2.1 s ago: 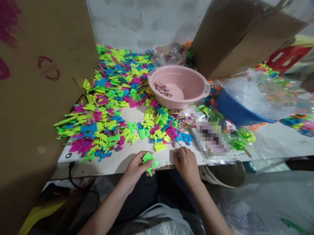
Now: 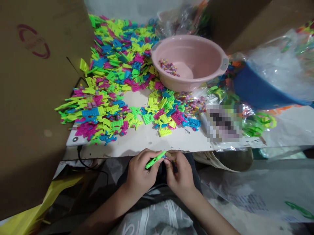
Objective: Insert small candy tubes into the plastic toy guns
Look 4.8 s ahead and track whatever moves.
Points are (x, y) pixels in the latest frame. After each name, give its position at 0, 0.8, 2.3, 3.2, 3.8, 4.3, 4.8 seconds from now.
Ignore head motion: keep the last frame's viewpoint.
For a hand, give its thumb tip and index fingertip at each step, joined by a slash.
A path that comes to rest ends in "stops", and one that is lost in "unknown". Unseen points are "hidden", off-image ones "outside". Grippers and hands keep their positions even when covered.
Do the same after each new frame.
green plastic toy gun: (156, 159) (152, 155) (156, 171) (154, 170) (153, 178) (155, 191) (150, 171)
small clear tube of colorful candy: (166, 157) (163, 152) (170, 174) (168, 166) (165, 176) (166, 187) (169, 168)
left hand: (158, 157)/(160, 158) (156, 154)/(157, 152) (163, 175)/(157, 169) (157, 170)/(159, 171) (156, 177)/(156, 181) (153, 188)/(158, 190) (153, 169)/(151, 170)
right hand: (167, 160)/(164, 162) (165, 157)/(163, 160) (172, 175)/(174, 178) (173, 172)/(168, 174) (173, 183)/(163, 182) (178, 194)/(164, 193) (183, 157)/(182, 147)

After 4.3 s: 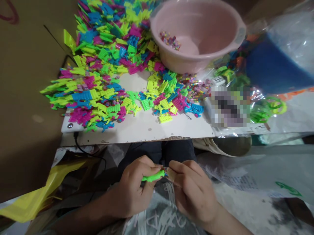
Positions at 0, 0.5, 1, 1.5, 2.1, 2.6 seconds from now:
green plastic toy gun: (154, 176) (149, 157) (147, 152) (144, 146) (52, 87) (75, 92)
small clear tube of colorful candy: (166, 172) (169, 154) (167, 148) (164, 142) hidden hidden
left hand: (153, 173)/(158, 176) (152, 155)/(151, 156) unknown
right hand: (179, 180)/(164, 178) (184, 144)/(183, 133) (215, 106)/(233, 100) (216, 105)/(235, 100) (201, 102)/(198, 94) (209, 100)/(209, 100)

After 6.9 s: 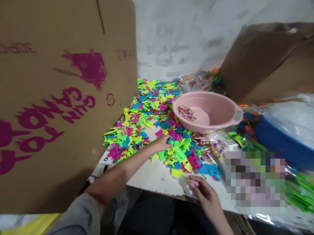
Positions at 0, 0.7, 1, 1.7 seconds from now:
blue plastic toy gun: (169, 140) (164, 179) (158, 180) (151, 199)
small clear tube of colorful candy: (193, 183) (176, 191) (172, 190) (165, 208)
left hand: (174, 140)/(172, 138) (168, 179)/(164, 174) (161, 178)/(158, 175) (157, 207)/(155, 191)
right hand: (191, 183)/(190, 179) (176, 192)/(173, 179) (172, 193)/(171, 190) (167, 209)/(167, 212)

